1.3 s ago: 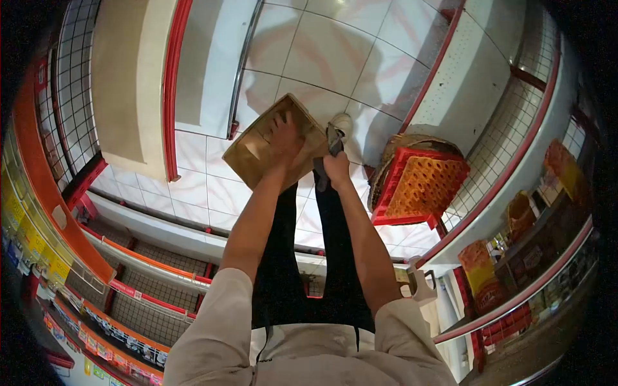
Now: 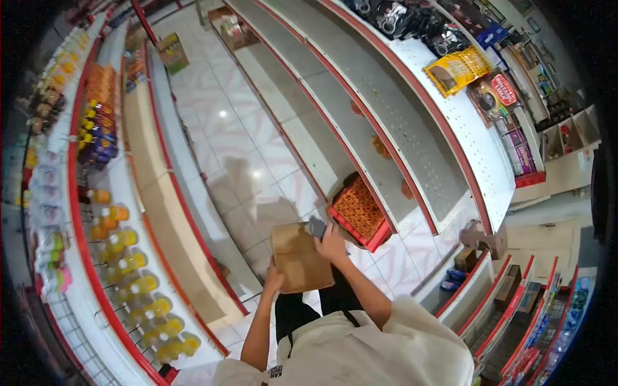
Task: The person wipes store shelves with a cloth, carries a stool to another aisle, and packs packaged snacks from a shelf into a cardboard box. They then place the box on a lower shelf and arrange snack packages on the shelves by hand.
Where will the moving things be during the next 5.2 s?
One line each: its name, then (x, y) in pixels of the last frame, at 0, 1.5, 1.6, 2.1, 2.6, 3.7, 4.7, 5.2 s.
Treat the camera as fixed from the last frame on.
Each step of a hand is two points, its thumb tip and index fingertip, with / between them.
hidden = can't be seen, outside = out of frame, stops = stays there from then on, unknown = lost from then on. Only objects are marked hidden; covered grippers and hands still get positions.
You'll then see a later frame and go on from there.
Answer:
open cardboard box: (300, 258) (452, 267) (463, 256) (487, 186) (475, 132) (433, 48) (377, 11) (364, 12)
dark gray cloth: (316, 229) (453, 291) (463, 277) (500, 210) (494, 148) (450, 54) (396, 9) (372, 3)
left hand: (280, 271)/(274, 254) (542, 247)/(541, 246) (567, 232)/(567, 231) (579, 166)/(578, 167) (564, 112)/(565, 114) (441, 60)/(439, 58) (386, 27)/(384, 26) (381, 29)/(377, 31)
right hand: (314, 240)/(325, 228) (457, 276)/(455, 278) (470, 261)/(468, 264) (499, 200)/(496, 199) (490, 139)/(488, 140) (443, 48)/(444, 50) (389, 6)/(387, 7) (370, 4)/(368, 5)

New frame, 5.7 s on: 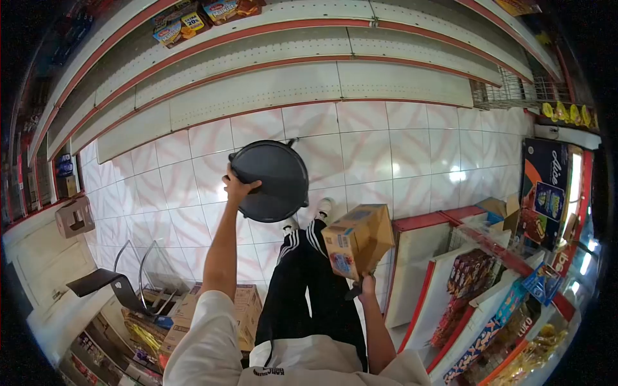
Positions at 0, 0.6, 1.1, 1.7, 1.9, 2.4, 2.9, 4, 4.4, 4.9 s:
open cardboard box: (358, 240) (369, 197) (417, 153) (456, 170) (549, 87) hidden hidden hidden hidden hidden
dark gray cloth: (354, 290) (358, 266) (423, 231) (432, 239) (547, 199) hidden (280, 185) hidden hidden hidden
round black stool: (269, 180) (317, 141) stops
left hand: (260, 184)/(227, 164) (247, 273)/(245, 271) (289, 220)/(291, 216) (223, 206)/(229, 198) (217, 175)/(224, 170) (228, 195)/(235, 195) (239, 181)/(256, 182) unknown
right hand: (363, 271)/(361, 269) (375, 244)/(371, 244) (436, 204)/(432, 203) (462, 219)/(457, 218) (575, 172)/(567, 166) unknown

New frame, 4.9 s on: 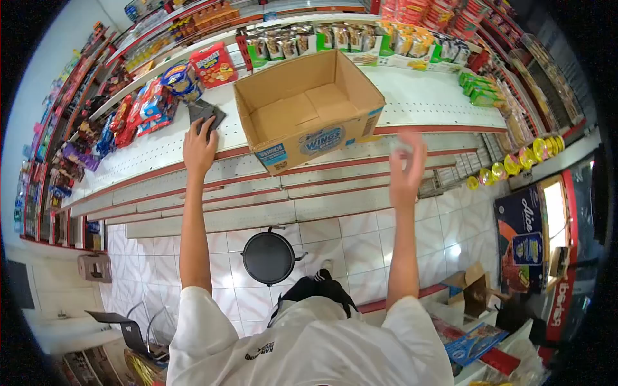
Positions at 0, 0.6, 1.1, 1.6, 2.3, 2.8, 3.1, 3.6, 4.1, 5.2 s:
open cardboard box: (309, 109) (309, 109) (293, 109) (326, 90) (355, 93) (380, 98) (373, 100) (336, 101) stops
bunch of green and orange biscuit packs: (481, 91) (481, 91) (481, 91) (481, 91) (481, 91) (481, 91) (481, 91) (481, 91) (481, 91) (472, 99)
left hand: (212, 132)/(212, 119) (211, 130)/(211, 116) (210, 127)/(209, 114) (229, 85)/(219, 67) (271, 62)/(247, 52) (266, 62)/(246, 54) (267, 78)/(255, 69) (255, 116)/(250, 102) (322, 152)/(319, 135) (454, 143)/(458, 137)
right hand: (393, 153)/(399, 139) (384, 81)/(380, 74) (343, 77)/(332, 57) (379, 72)/(370, 51) (406, 74)/(396, 51) (425, 83)/(424, 81) (416, 83)/(413, 82) (415, 112)/(409, 104) (456, 112)/(449, 90) (485, 109)/(465, 73)

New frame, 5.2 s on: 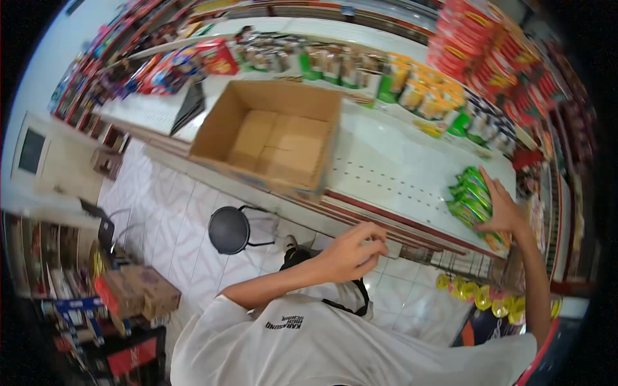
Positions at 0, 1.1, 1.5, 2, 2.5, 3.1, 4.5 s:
open cardboard box: (270, 137) (268, 152) (270, 140) (272, 136) (273, 141) (277, 170) (250, 257)
bunch of green and orange biscuit packs: (475, 205) (289, 113) (299, 123) (301, 135) (199, 224) stops
left hand: (375, 253)/(382, 250) (204, 127)/(208, 97) (199, 135)/(208, 103) (200, 136)/(211, 103) (201, 133)/(212, 108) (179, 189)/(201, 173) (232, 224)/(234, 204)
right hand: (480, 228)/(483, 168) (220, 124)/(230, 80) (248, 137)/(233, 80) (266, 148)/(237, 102) (261, 140)/(252, 93) (315, 225)/(324, 209) (243, 278)/(245, 276)

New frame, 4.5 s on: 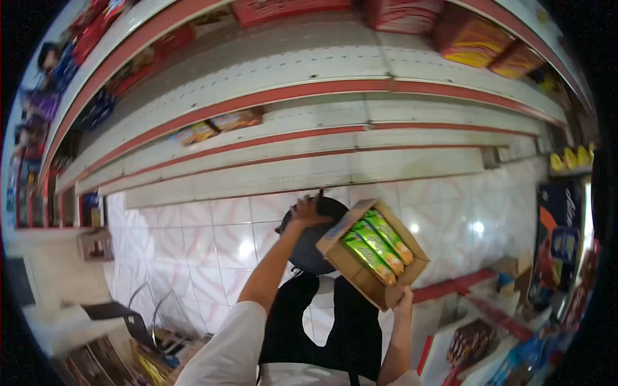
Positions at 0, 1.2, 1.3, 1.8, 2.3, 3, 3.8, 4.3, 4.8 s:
open cardboard box: (373, 253) (366, 216) (364, 210) (353, 215) (341, 219) (322, 229) (351, 201) (322, 162) (317, 157)
round black stool: (314, 234) (311, 269) (313, 265) hidden hidden hidden hidden hidden hidden
left hand: (331, 221)/(314, 191) (321, 270)/(323, 263) (319, 271)/(319, 266) (317, 268)/(319, 266) (317, 262)/(317, 260) (263, 218)/(277, 213) (296, 201)/(305, 195) (286, 146)/(291, 143) (284, 135)/(284, 131)
right hand: (402, 285)/(397, 280) (404, 246)/(399, 240) (404, 239)/(400, 231) (391, 242)/(386, 238) (385, 243)/(379, 232) (371, 246)/(364, 236) (401, 204)/(396, 189) (361, 153)/(366, 142) (308, 92)/(326, 72)

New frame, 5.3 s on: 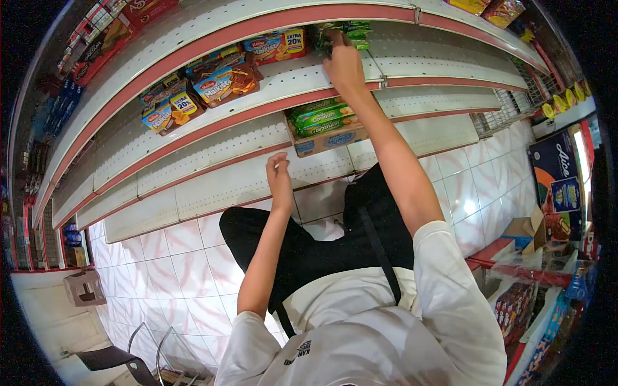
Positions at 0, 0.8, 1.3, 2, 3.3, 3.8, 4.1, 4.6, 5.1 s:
open cardboard box: (326, 127) (326, 127) (326, 127) (326, 127) (345, 134) stops
bunch of green and brown biscuit packs: (328, 38) (331, 34) (333, 53) (342, 103) (341, 135) (346, 137) (345, 143) (336, 113) (334, 109)
left hand: (283, 159)/(284, 154) (305, 133)/(308, 127) (315, 82)/(324, 88) (339, 105)/(342, 103) (339, 146)/(339, 114) (337, 156)/(342, 120) (341, 160)/(343, 124) (333, 124)/(326, 108) (320, 115)/(322, 102)
right hand: (326, 55)/(327, 30) (337, 52)/(325, 40) (342, 90)/(337, 84) (394, 161)/(400, 152) (360, 153)/(362, 152) (362, 152)/(367, 150) (362, 152)/(366, 152) (361, 151)/(364, 152) (363, 149)/(361, 149)

